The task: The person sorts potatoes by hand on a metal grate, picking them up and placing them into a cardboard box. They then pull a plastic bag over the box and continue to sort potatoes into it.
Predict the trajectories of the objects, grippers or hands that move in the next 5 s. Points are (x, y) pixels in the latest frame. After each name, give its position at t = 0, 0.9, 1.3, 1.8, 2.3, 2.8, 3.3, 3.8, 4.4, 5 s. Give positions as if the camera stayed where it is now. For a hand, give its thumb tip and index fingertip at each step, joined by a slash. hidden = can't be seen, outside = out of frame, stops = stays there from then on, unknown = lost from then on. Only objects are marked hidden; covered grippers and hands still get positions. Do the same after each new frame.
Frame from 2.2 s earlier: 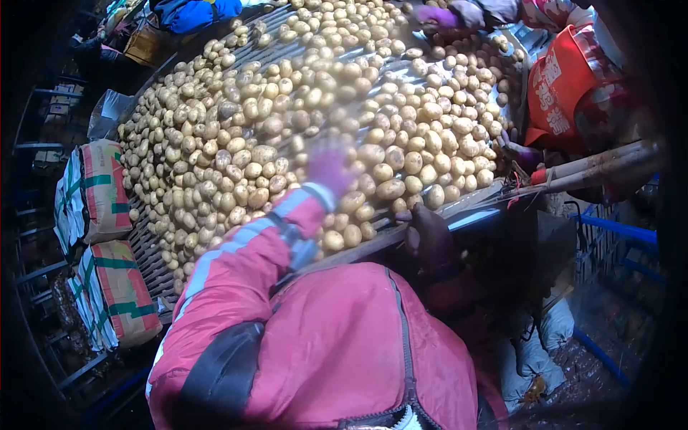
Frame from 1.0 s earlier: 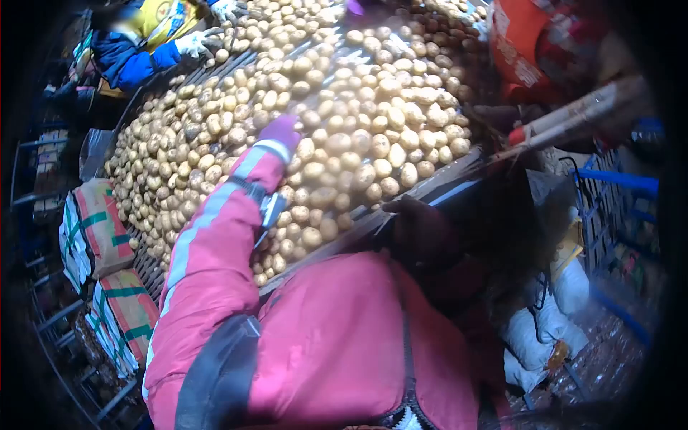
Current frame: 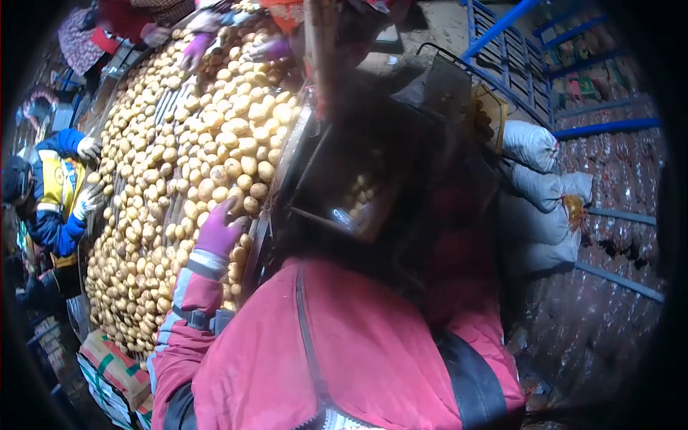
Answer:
small yellow potato: hidden hidden hidden (191, 221) (211, 225) (377, 234) hidden hidden hidden hidden
left hand: (244, 220)/(234, 197) (212, 230)/(190, 221) (198, 232)/(191, 221) (193, 225)/(190, 218) (212, 233)/(211, 220) (207, 199)/(192, 179) (192, 200)/(175, 184) (152, 282)/(137, 285) (159, 236)/(156, 230) (179, 234)/(179, 226)
right hand: (431, 145)/(422, 142) (221, 240)/(217, 242) (214, 166)/(215, 165) (227, 236)/(227, 234) (228, 223)/(222, 236) (376, 230)/(367, 222) (425, 219)/(416, 221) (262, 233)/(260, 229) (203, 237)/(207, 240) (193, 222)/(194, 237)

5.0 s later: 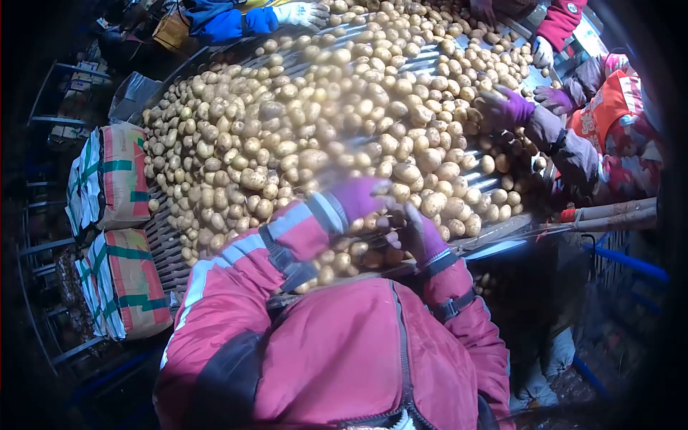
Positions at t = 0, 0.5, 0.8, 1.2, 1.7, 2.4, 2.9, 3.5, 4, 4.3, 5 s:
small yellow potato: (396, 193) (399, 237) (415, 251) (484, 312) hidden hidden hidden hidden hidden hidden hidden
small yellow potato: hidden hidden hidden hidden hidden hidden hidden (377, 175) (383, 198) (380, 254) (428, 274)
left hand: (378, 192)/(384, 184) (346, 128)/(348, 113) (408, 221)/(414, 195) (433, 245)/(441, 225) (457, 260)/(466, 245) (334, 247)/(331, 214) (433, 233)/(443, 214) (373, 185)/(378, 173) (386, 211)/(383, 201) (342, 217)/(342, 204) (393, 186)/(398, 166)
right hand: (407, 204)/(386, 209) (414, 224)/(400, 230) (430, 233)/(412, 234) (492, 312)/(480, 301) (491, 379)/(484, 375) (380, 281)/(372, 271) (462, 222)/(456, 213) (417, 225)/(408, 224) (402, 236)/(398, 234) (396, 242)/(382, 246) (432, 267)/(418, 260)

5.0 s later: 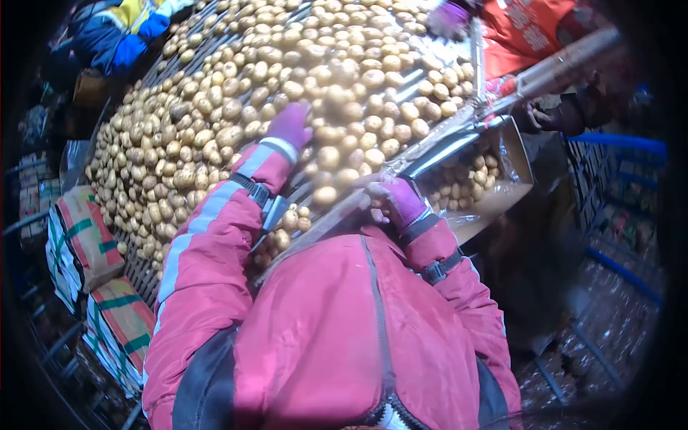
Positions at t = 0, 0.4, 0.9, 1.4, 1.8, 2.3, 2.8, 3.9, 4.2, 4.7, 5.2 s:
clear plastic liner bag: (462, 181) (462, 181) (462, 181) (462, 181) (462, 181) (462, 181) (462, 181) (462, 181) (480, 182) (480, 193) (470, 199)
small yellow potato: (371, 196) (410, 210) hidden hidden hidden hidden hidden hidden hidden hidden hidden
small yellow potato: hidden hidden hidden hidden hidden (280, 168) (320, 154) hidden hidden hidden hidden
left hand: (310, 127)/(308, 107) (402, 206)/(412, 180) (437, 230)/(434, 207) (324, 180)/(316, 157) (263, 186)/(245, 162) (276, 171)/(273, 170) (324, 161)/(320, 153) (454, 232)/(459, 220) (461, 223)/(460, 222) (479, 238)/(476, 233) (442, 201)/(443, 191)
right hand: (371, 186)/(356, 185) (409, 197)/(400, 201) (508, 273)/(502, 271) (443, 191)/(428, 191) (359, 183)/(348, 188) (378, 190)/(367, 187) (400, 177)/(381, 186) (501, 236)/(492, 226) (495, 243)/(492, 227) (485, 235)/(481, 228) (499, 248)/(498, 242)

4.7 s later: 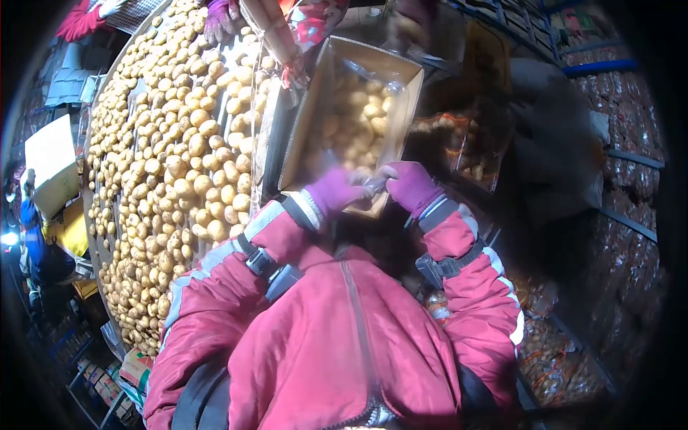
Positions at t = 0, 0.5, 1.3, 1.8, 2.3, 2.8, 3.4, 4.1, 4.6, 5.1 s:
clear plastic liner bag: (355, 140) (359, 149) (343, 149) (344, 152) (350, 145) (353, 150) (350, 148) (352, 149) (354, 143) (341, 145)
left hand: (372, 193)/(374, 186) (325, 182)/(323, 170) (307, 224)/(310, 206) (320, 239)/(318, 231) (315, 232)/(317, 216) (309, 247)/(313, 234) (297, 228)/(303, 214) (371, 100)/(372, 86) (360, 70)/(364, 63) (347, 64)/(351, 56)
right hand: (389, 178)/(379, 175) (422, 175)/(414, 170) (391, 222)/(385, 217) (381, 231)/(375, 222) (386, 227)/(382, 219) (392, 218)/(395, 209) (417, 154)/(416, 145) (418, 141)/(414, 132) (431, 114)/(440, 93) (380, 98)/(380, 88)

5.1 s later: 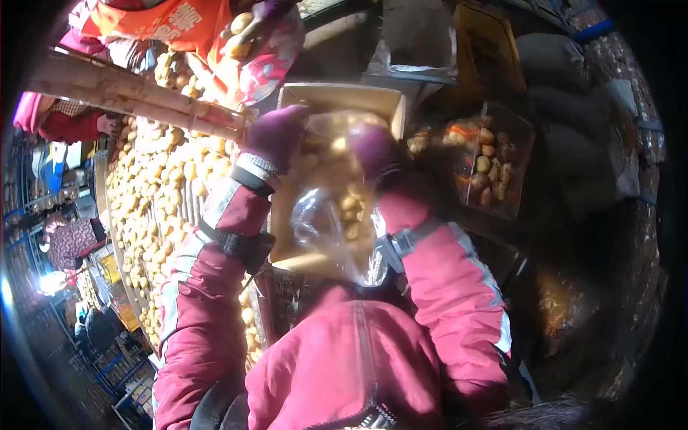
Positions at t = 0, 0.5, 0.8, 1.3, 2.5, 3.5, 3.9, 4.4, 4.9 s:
clear plastic liner bag: (335, 193) (340, 178) (350, 159) (358, 147) (340, 171) (336, 200) (334, 197) (332, 204) (339, 201)
left hand: (302, 121)/(305, 108) (294, 99)/(301, 82) (295, 69)/(306, 51) (306, 86)/(307, 64) (278, 142)/(272, 134) (261, 263)/(260, 252) (270, 270)/(267, 258) (277, 284)/(274, 270) (291, 288)/(294, 287)
right hand: (359, 144)/(357, 130) (407, 116)/(392, 108) (416, 82)/(407, 75) (413, 64)/(413, 68) (398, 129)/(395, 132) (414, 228)/(407, 221) (394, 237)/(392, 226) (400, 252)/(402, 241) (395, 262)/(392, 255)

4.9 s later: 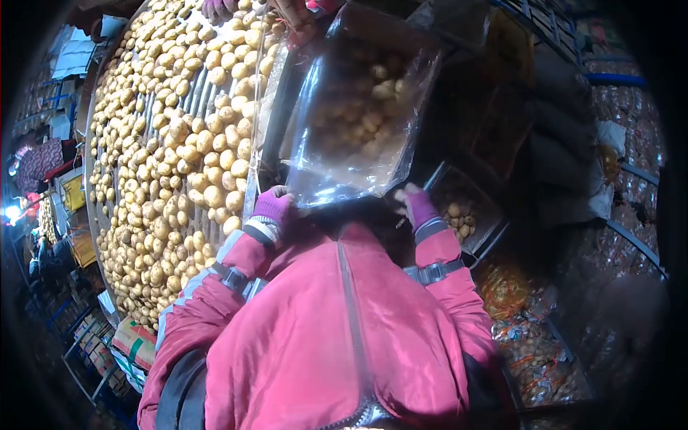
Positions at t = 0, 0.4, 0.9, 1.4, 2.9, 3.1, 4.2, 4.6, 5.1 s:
clear plastic liner bag: (360, 118) (364, 108) (358, 109) (363, 116) (357, 91) (357, 95) (359, 103) (353, 105) (353, 105)
open cardboard box: (363, 107) (363, 107) (363, 107) (363, 107) (356, 94) (359, 97) (360, 103) (353, 105) (353, 105)
left hand: (292, 194)/(295, 195) (291, 188)/(292, 186) (293, 189)/(286, 183) (292, 197)/(290, 195) (291, 178)/(286, 170) (309, 164)/(305, 163) (302, 167)/(305, 169) (308, 160)/(307, 158) (262, 243)/(271, 230)
right hand: (396, 192)/(393, 186) (406, 171)/(402, 163) (401, 193)/(400, 184) (393, 171)/(392, 163) (428, 70)/(432, 61) (383, 16)/(391, 4) (400, 9)/(398, 3) (461, 53)/(456, 40) (202, 173)/(195, 161)

